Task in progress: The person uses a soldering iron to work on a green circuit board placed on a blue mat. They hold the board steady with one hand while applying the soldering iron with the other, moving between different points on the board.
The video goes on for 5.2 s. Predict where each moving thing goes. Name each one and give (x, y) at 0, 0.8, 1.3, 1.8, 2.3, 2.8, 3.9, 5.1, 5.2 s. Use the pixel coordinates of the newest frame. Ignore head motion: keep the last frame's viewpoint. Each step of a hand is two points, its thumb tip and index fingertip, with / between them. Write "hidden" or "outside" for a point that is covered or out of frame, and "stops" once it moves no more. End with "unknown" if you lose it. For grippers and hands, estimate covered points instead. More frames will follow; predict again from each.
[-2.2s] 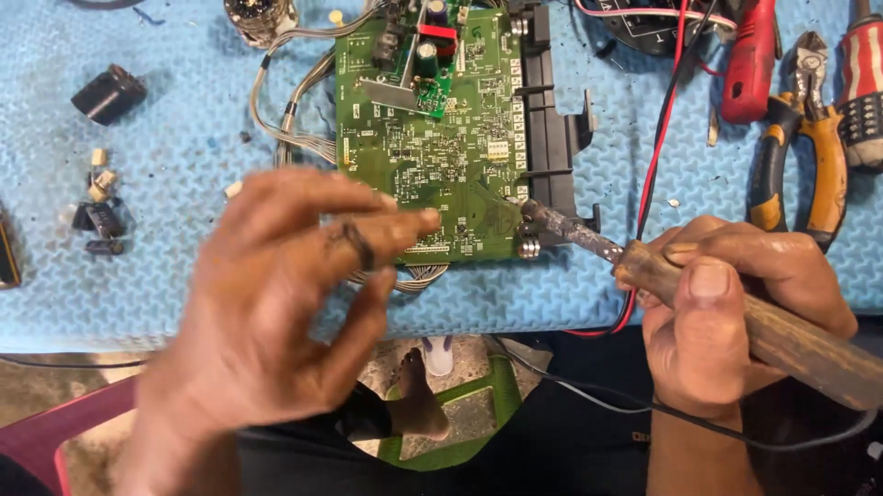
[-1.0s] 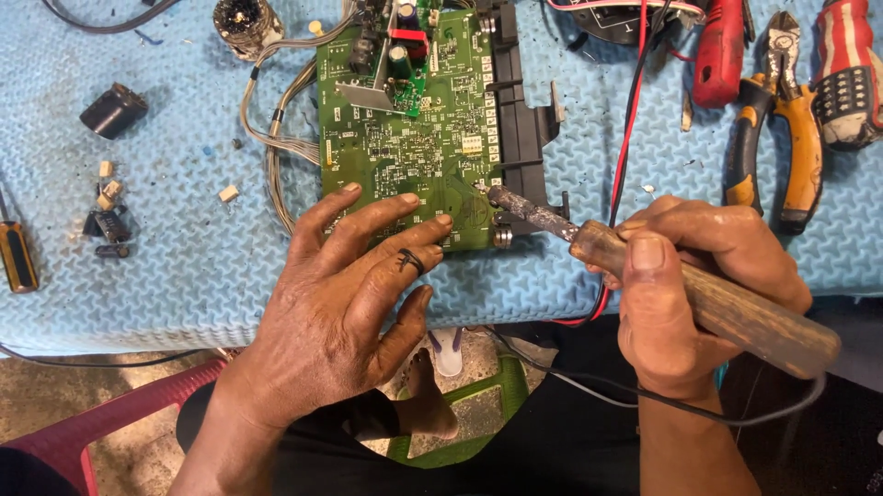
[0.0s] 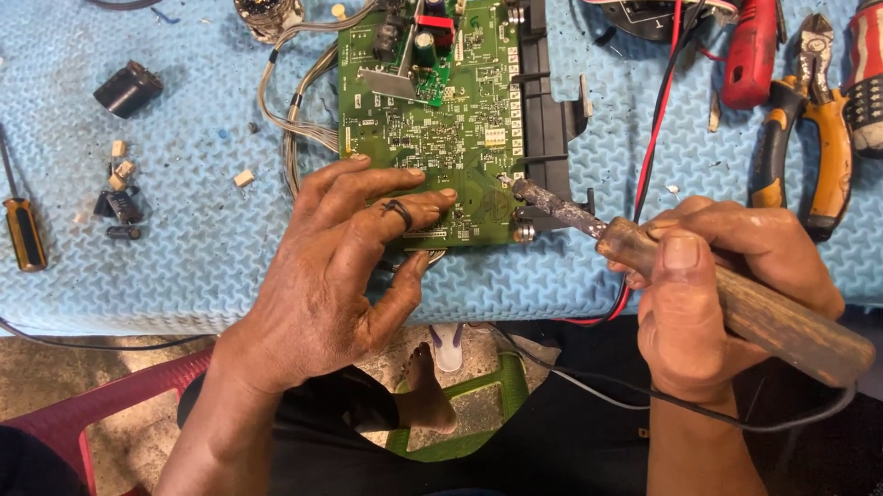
left hand: (426, 259)/(438, 210) (424, 254)/(438, 204) (409, 232)/(399, 196) (416, 236)/(410, 193) (443, 212)/(442, 147) (444, 220)/(439, 160) (428, 223)/(423, 189) (436, 224)/(434, 167) (436, 224)/(433, 166)
right hand: (672, 236)/(659, 235) (668, 237)/(657, 243) (669, 240)/(667, 279) (673, 244)/(670, 246) (686, 238)/(668, 265) (681, 243)/(669, 255) (678, 241)/(660, 271) (676, 240)/(650, 270) (675, 241)/(647, 265)

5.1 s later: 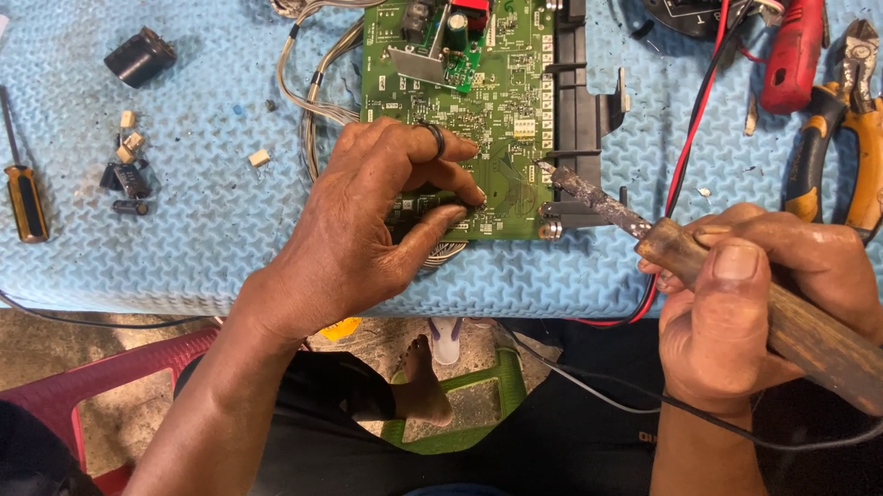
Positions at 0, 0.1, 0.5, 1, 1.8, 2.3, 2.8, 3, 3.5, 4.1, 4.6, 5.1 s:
wooden-handled soldering iron: (684, 255) (685, 256) (684, 255) (683, 255) (651, 272) (640, 271) (637, 275) stops
left hand: (463, 215)/(468, 154) (463, 214)/(467, 153) (465, 218)/(467, 150) (464, 216)/(460, 149) (462, 209)/(457, 145) (446, 198)/(445, 130) (445, 197)/(452, 135) (444, 198)/(452, 139) (440, 198)/(454, 142) (440, 198)/(453, 143) (443, 198)/(451, 145) (442, 201)/(451, 153)
right hand: (722, 243)/(683, 274) (720, 245)/(680, 268) (718, 245)/(672, 264) (719, 238)/(688, 275) (665, 252)/(661, 250) (651, 260)/(657, 243) (648, 262)/(652, 251) (648, 264)/(657, 253) (644, 270)/(654, 248) (642, 265)/(649, 240) (645, 267)/(653, 242) (647, 268)/(654, 248)

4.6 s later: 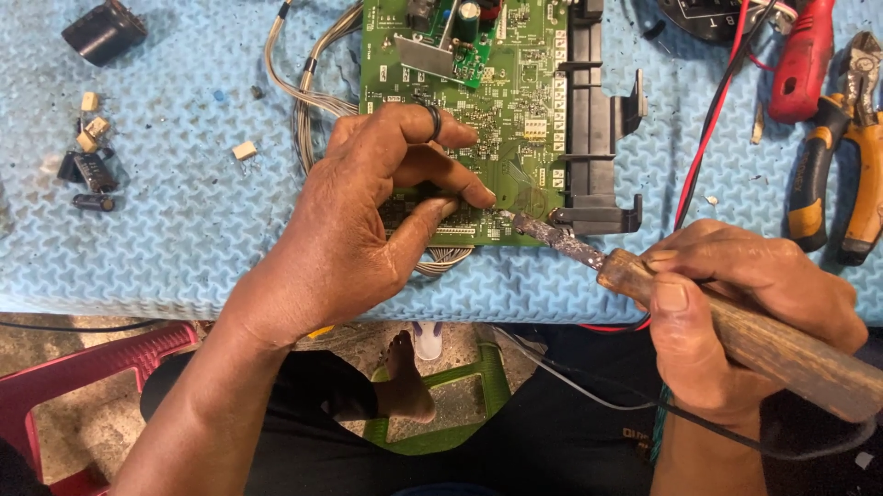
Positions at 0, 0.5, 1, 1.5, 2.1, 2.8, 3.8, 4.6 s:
wooden-handled soldering iron: (646, 282) (645, 285) (646, 287) (645, 284) (644, 285) (648, 284) (654, 282) (676, 277)
left hand: (450, 200)/(464, 144) (449, 203)/(463, 153) (452, 208)/(465, 153) (455, 212)/(468, 154) (450, 212)/(465, 164) (458, 215)/(467, 160) (444, 209)/(468, 193) (464, 227)/(503, 185)
right hand: (662, 278)/(666, 251) (663, 279)/(666, 257) (664, 280)/(666, 257) (663, 279)/(664, 258) (660, 278)/(663, 258) (667, 277)/(668, 255) (676, 274)/(675, 258) (696, 266)/(707, 255)

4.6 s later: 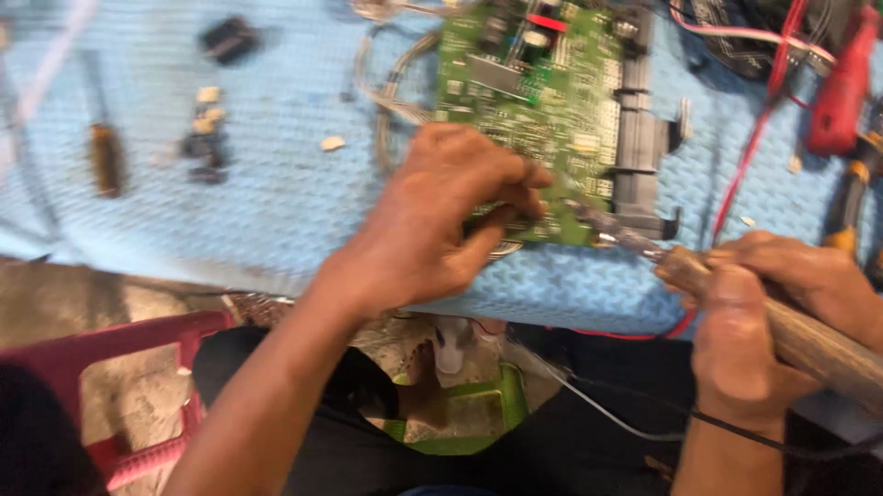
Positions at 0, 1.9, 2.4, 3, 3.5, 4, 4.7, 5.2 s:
wooden-handled soldering iron: (706, 280) hidden hidden (725, 207) (681, 270) stops
left hand: (511, 221)/(551, 184) (505, 188)/(535, 160) (509, 183)/(535, 161) (493, 199)/(530, 164) (502, 193)/(509, 165) (495, 193)/(506, 164) (488, 191)/(509, 166) (485, 192)/(509, 165)

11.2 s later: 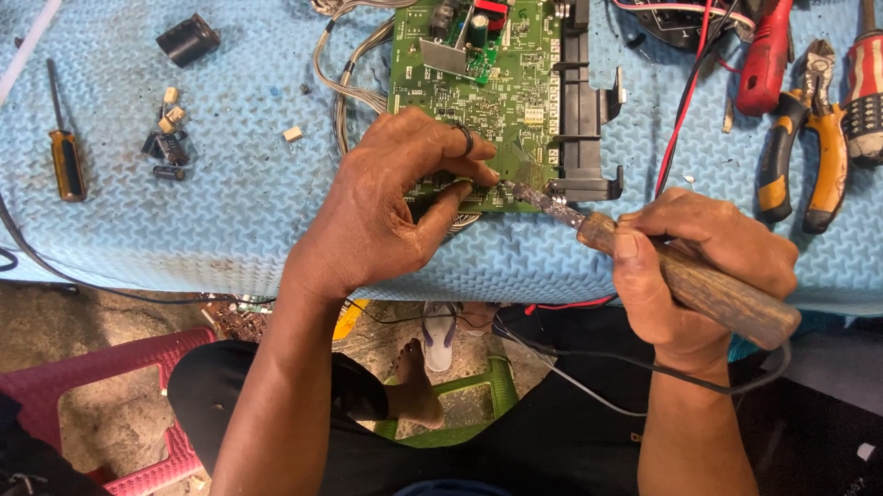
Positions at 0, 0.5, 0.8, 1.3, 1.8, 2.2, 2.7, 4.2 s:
wooden-handled soldering iron: (615, 241) (617, 240) (614, 240) (614, 239) (613, 238) (614, 238) (619, 239) (681, 228)
left hand: (462, 184)/(487, 153) (458, 187)/(487, 153) (462, 189)/(488, 151) (462, 189)/(492, 152) (462, 186)/(490, 150) (463, 183)/(488, 151) (456, 186)/(489, 157) (482, 198)/(491, 145)
right hand: (624, 231)/(631, 225) (626, 229)/(634, 222) (624, 228)/(632, 225) (622, 229)/(630, 222) (624, 230)/(630, 220) (624, 228)/(632, 221) (629, 226)/(634, 222) (660, 242)/(702, 221)

